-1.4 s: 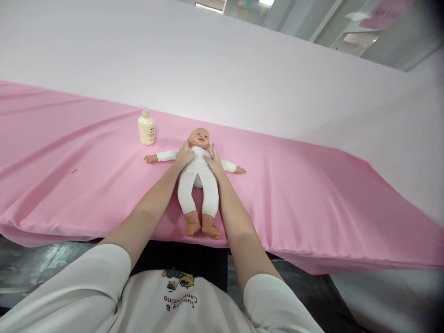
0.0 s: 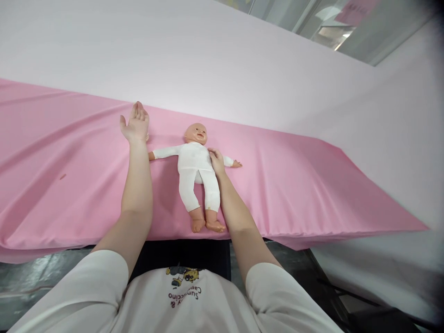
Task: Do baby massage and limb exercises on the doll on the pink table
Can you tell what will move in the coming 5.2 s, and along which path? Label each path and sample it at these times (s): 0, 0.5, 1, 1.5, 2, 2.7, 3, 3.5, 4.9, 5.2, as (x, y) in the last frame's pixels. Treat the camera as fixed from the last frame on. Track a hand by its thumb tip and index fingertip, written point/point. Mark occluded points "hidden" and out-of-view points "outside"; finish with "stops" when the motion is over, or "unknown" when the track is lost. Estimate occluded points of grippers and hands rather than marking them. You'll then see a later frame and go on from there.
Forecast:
left hand: (121, 112)/(133, 101) (123, 111)/(137, 103) (125, 113)/(138, 105) (131, 115)/(136, 104) (203, 117)/(214, 115) (196, 136)/(187, 129) (194, 135)/(189, 127) stops
right hand: (210, 152)/(208, 150) (207, 150)/(206, 149) (211, 154)/(208, 152) (211, 151)/(208, 151) (209, 117)/(204, 101) (204, 132)/(204, 128) (203, 132)/(201, 129) (202, 133)/(205, 131) unknown

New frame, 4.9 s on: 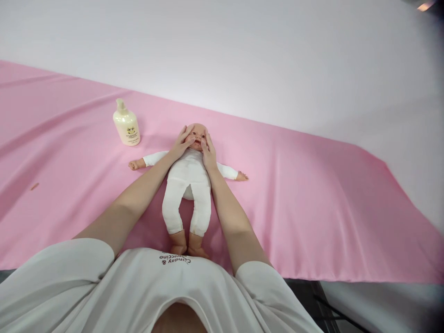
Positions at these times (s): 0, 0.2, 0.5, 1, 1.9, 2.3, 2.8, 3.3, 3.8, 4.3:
left hand: (195, 137)/(194, 126) (195, 137)/(190, 125) (195, 137)/(198, 131) (195, 137)/(198, 131) (192, 132)/(192, 125) (193, 132)/(191, 125) (187, 129)/(191, 125) (191, 131)/(190, 125) (189, 133)/(190, 126) (193, 136)/(190, 126)

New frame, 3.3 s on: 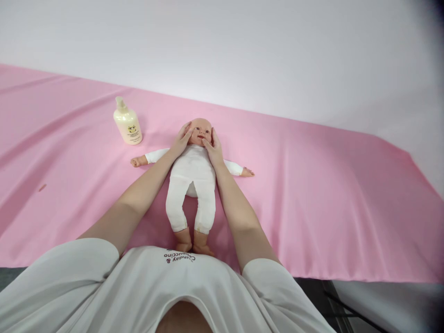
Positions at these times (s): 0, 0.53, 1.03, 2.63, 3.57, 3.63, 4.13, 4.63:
right hand: (203, 137)/(211, 126) (211, 134)/(212, 127) (207, 134)/(211, 126) (203, 139)/(212, 125) (201, 140)/(212, 125) (201, 140)/(212, 126) (212, 133)/(211, 127) (204, 140)/(211, 127)

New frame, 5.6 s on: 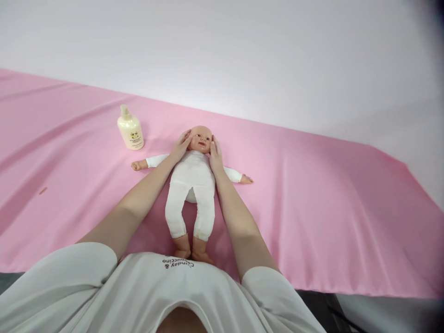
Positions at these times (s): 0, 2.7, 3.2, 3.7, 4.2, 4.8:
left hand: (192, 137)/(192, 131) (196, 140)/(197, 130) (196, 140)/(191, 128) (197, 142)/(204, 135) (191, 136)/(194, 128) (190, 134)/(193, 128)

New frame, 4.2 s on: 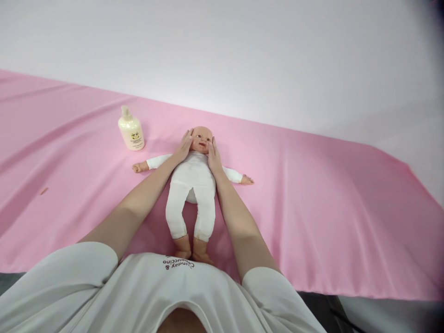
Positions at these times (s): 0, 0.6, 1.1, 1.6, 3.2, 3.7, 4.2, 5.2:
left hand: (192, 136)/(195, 128) (190, 135)/(194, 128) (200, 151)/(194, 128) (190, 146)/(195, 129) (193, 137)/(194, 130) (193, 144)/(191, 130) (190, 136)/(192, 125) (118, 101)/(119, 98)
right hand: (210, 141)/(213, 136) (212, 143)/(213, 136) (202, 149)/(214, 135) (209, 143)/(213, 134) (212, 142)/(211, 137) (205, 148)/(212, 137) stops

